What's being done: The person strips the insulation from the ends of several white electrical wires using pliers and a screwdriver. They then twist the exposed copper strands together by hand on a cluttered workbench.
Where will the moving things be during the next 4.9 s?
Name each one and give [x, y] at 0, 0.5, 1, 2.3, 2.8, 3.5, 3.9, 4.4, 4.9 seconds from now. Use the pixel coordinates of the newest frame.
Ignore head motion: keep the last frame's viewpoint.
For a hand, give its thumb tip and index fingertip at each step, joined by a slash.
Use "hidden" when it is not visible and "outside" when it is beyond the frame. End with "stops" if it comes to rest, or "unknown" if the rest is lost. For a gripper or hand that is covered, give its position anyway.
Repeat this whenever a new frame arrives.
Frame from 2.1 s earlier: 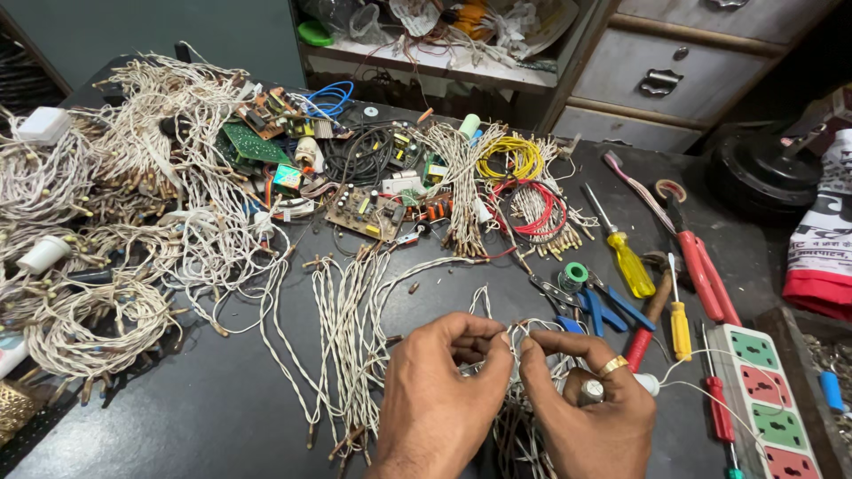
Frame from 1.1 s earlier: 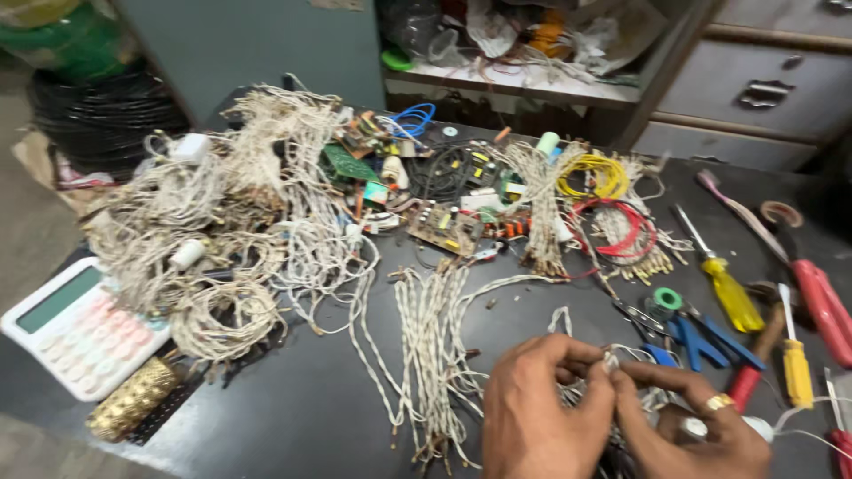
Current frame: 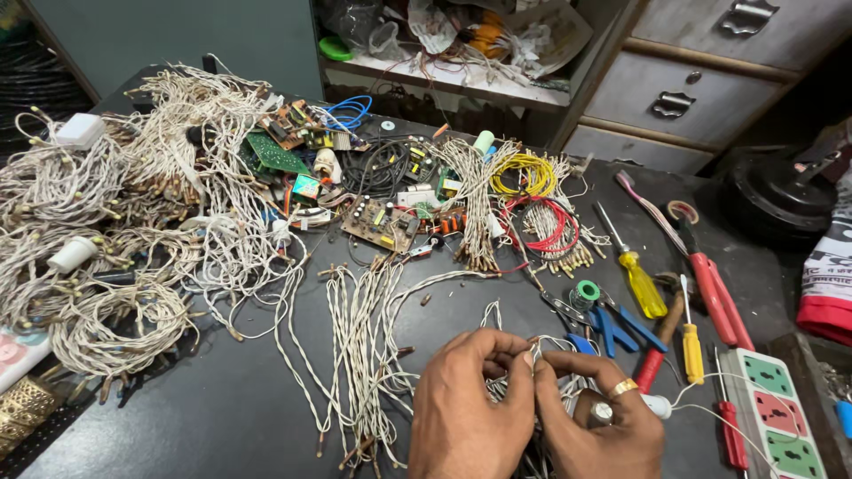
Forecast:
clear-handled tester screwdriver: [600, 414] [604, 413] [604, 407] [609, 410] [608, 412] [608, 407] [601, 410] [635, 404] [687, 364]
left hand: [526, 357]/[517, 350] [529, 359]/[517, 350] [527, 363]/[519, 357] [527, 361]/[516, 352] [523, 354]/[514, 345] [523, 361]/[514, 352] [521, 363]/[513, 353] [514, 345]/[508, 332] [503, 320]/[494, 315]
right hand: [541, 371]/[549, 356] [542, 371]/[553, 358] [547, 365]/[556, 355] [546, 370]/[559, 356] [545, 371]/[556, 355] [547, 365]/[556, 355] [539, 370]/[549, 357] [584, 361]/[588, 343] [812, 344]/[768, 318]

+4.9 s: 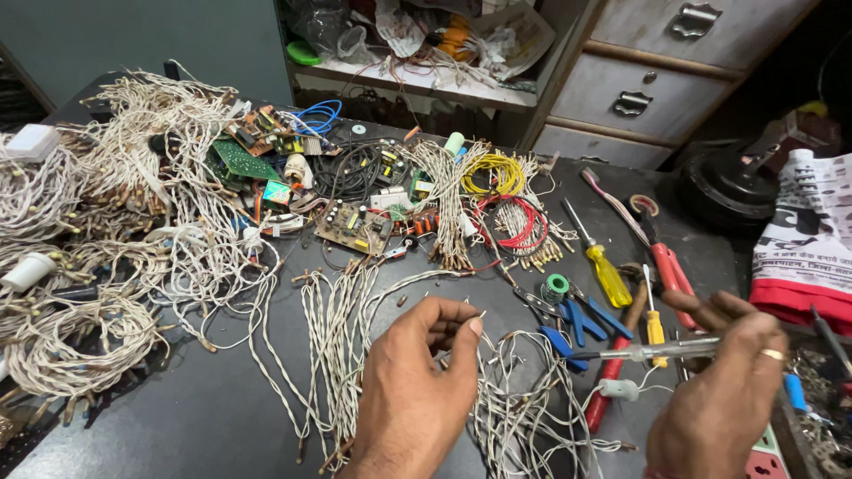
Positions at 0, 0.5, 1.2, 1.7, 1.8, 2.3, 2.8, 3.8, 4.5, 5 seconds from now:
white twisted wire string: [519, 406] [528, 404] [521, 404] [519, 400] [519, 399] [501, 402] stops
clear-handled tester screwdriver: [648, 351] [632, 289] [653, 329] stops
blue-handled cutting pliers: [586, 310] [586, 310] [583, 308] [594, 286] [601, 287] [536, 350] [519, 353] stops
left hand: [479, 319]/[470, 314] [482, 330]/[475, 319] [482, 332]/[472, 325] [481, 331]/[469, 327] [474, 330]/[463, 326] [469, 321]/[462, 307] [474, 335]/[473, 322] stops
right hand: [763, 326]/[724, 303] [656, 303]/[653, 289] [562, 333]/[607, 312] [608, 297]/[605, 281] [633, 317]/[595, 301] [550, 368]/[536, 368] [526, 361]/[529, 364] [548, 361]/[526, 362] [546, 363]/[526, 353] [544, 375]/[542, 377]

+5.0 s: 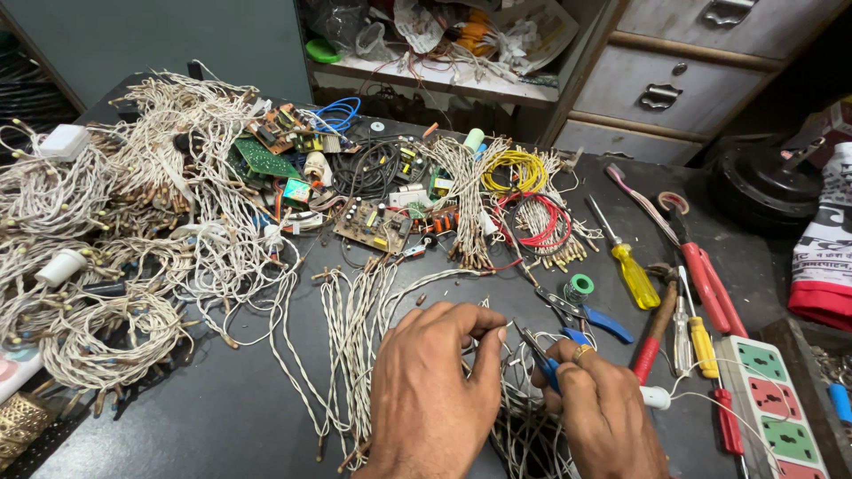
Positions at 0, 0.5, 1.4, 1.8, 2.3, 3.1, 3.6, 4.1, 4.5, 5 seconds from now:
white twisted wire string: [523, 410] [527, 409] [511, 401] [505, 402] [515, 411] [514, 411] [512, 410] [512, 409] [533, 404] [543, 404]
blue-handled cutting pliers: [542, 357] [560, 354] [578, 336] [583, 352] [570, 361] [556, 365] [554, 365] [552, 366] [597, 331] [657, 293]
left hand: [495, 336]/[492, 323] [493, 336]/[491, 321] [493, 324]/[488, 305] [489, 340]/[494, 327] [517, 331]/[509, 321] [496, 337]/[501, 325] [500, 338]/[500, 327] [496, 339]/[498, 329] [492, 334]/[497, 321] [498, 342]/[501, 325]
right hand: [565, 376]/[563, 379] [581, 345]/[571, 358] [529, 338]/[524, 348] [532, 341]/[524, 341] [527, 352]/[521, 350] [543, 367]/[556, 348] [542, 368]/[551, 353] [541, 369]/[550, 361] [594, 343]/[581, 357] [637, 295]/[673, 289]

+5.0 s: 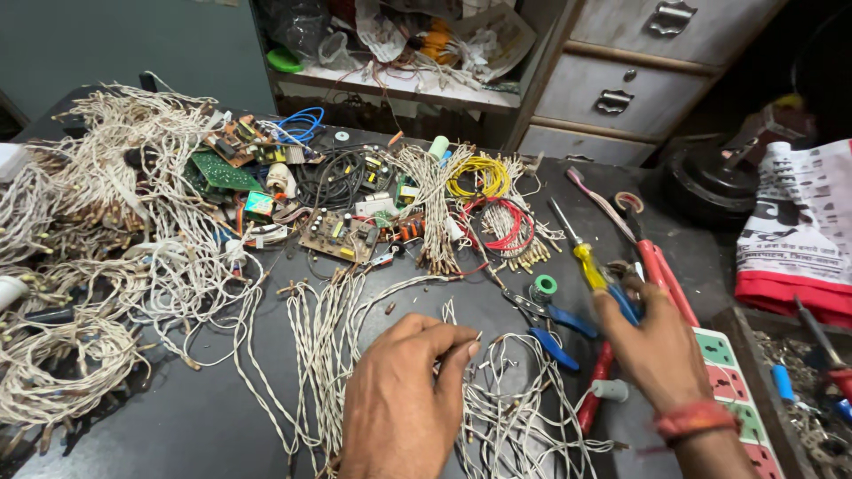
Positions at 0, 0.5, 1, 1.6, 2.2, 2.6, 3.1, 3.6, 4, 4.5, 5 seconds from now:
white twisted wire string: [513, 407] [484, 416] [480, 407] [477, 408] [477, 400] [492, 402] [467, 401] [471, 408] [469, 408] [470, 408] [498, 404]
blue-handled cutting pliers: [618, 291] [592, 279] stops
left hand: [467, 348]/[469, 331] [463, 330]/[461, 312] [467, 333]/[453, 289] [447, 322]/[448, 305] [451, 317]/[438, 310] [465, 331]/[448, 330] [444, 317]/[436, 317] [462, 324]/[453, 328] [468, 336]/[468, 331] [467, 331]/[476, 341] [461, 328]/[460, 328]
right hand: [600, 293]/[634, 286] [496, 368]/[487, 341] [492, 350]/[494, 333] [496, 367]/[495, 359] [515, 333]/[502, 348] [550, 326]/[537, 330] [500, 349]/[493, 344] [492, 348]/[488, 352] [486, 355]/[483, 355] [484, 355]/[477, 357] [559, 338]/[578, 323]

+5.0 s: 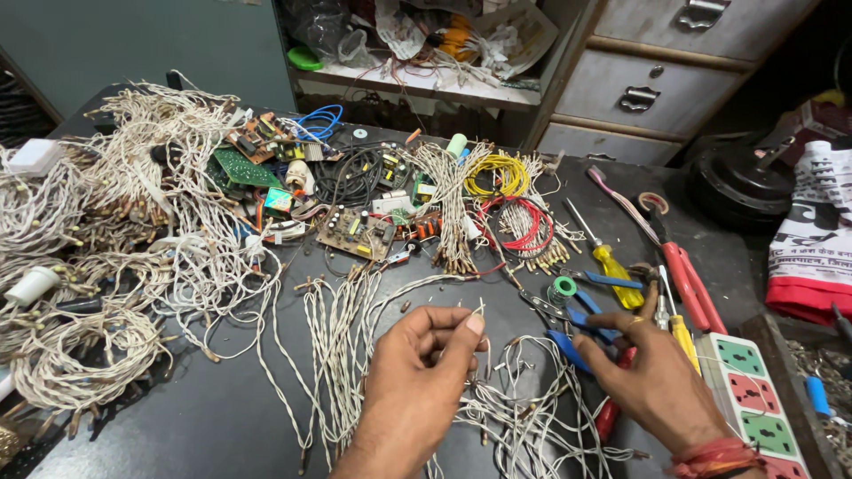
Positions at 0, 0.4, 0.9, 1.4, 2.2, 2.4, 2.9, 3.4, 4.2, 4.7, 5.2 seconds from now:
white twisted wire string: [513, 404] [518, 406] [521, 406] [522, 402] [519, 405] [518, 409] [499, 413] [490, 407] [488, 405] stops
blue-handled wire stripper: [554, 319] [554, 319] [558, 319] [593, 295] [587, 292] [571, 304] [546, 347] [531, 348] [515, 351] stops
left hand: [476, 327]/[475, 328] [482, 331]/[481, 332] [487, 336]/[483, 337] [475, 324]/[473, 323] [472, 316]/[470, 314] [470, 316]/[471, 316] [470, 311]/[467, 305] [470, 316]/[472, 315] [479, 327]/[476, 335] stops
right hand: [576, 340]/[596, 325] [569, 371]/[589, 345] [567, 372]/[598, 306] [623, 329]/[635, 296] [589, 329]/[565, 303] [581, 345]/[554, 297] [536, 369]/[525, 336] [538, 373]/[538, 299] [525, 379]/[526, 295] [522, 378]/[521, 310] [514, 380]/[522, 324]

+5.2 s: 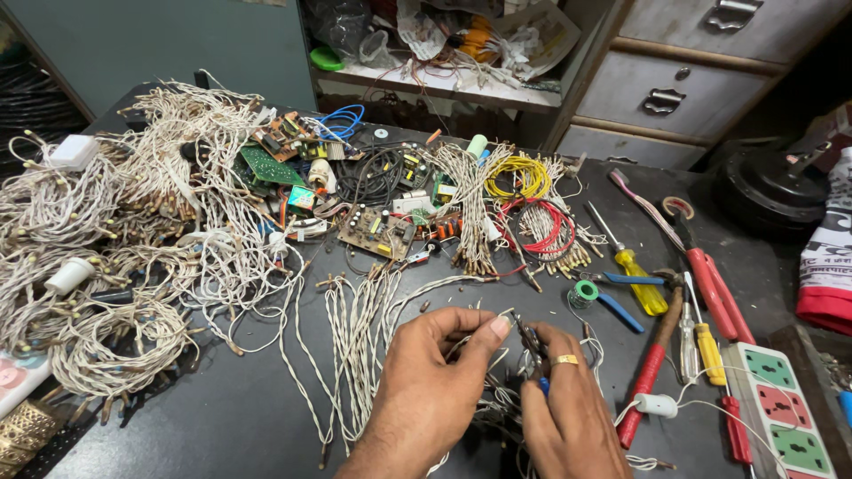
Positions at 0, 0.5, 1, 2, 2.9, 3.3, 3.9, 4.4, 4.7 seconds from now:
white twisted wire string: [501, 404] [498, 405] [497, 405] [506, 405] [521, 409] [513, 409] [495, 408] stops
blue-handled wire stripper: [534, 351] [531, 351] [532, 352] [546, 339] [561, 341] [563, 324] [525, 340] stops
left hand: [501, 327]/[496, 335] [502, 326]/[496, 334] [502, 325]/[496, 335] [495, 321]/[493, 322] [499, 324]/[495, 324] [488, 314]/[493, 316] stops
right hand: [532, 382]/[541, 326] [528, 383]/[539, 329] [530, 379]/[537, 332] [545, 375]/[572, 296] [587, 363]/[576, 288] [561, 350]/[560, 293] [516, 394]/[521, 374] [529, 374]/[522, 305] [527, 372]/[517, 314]

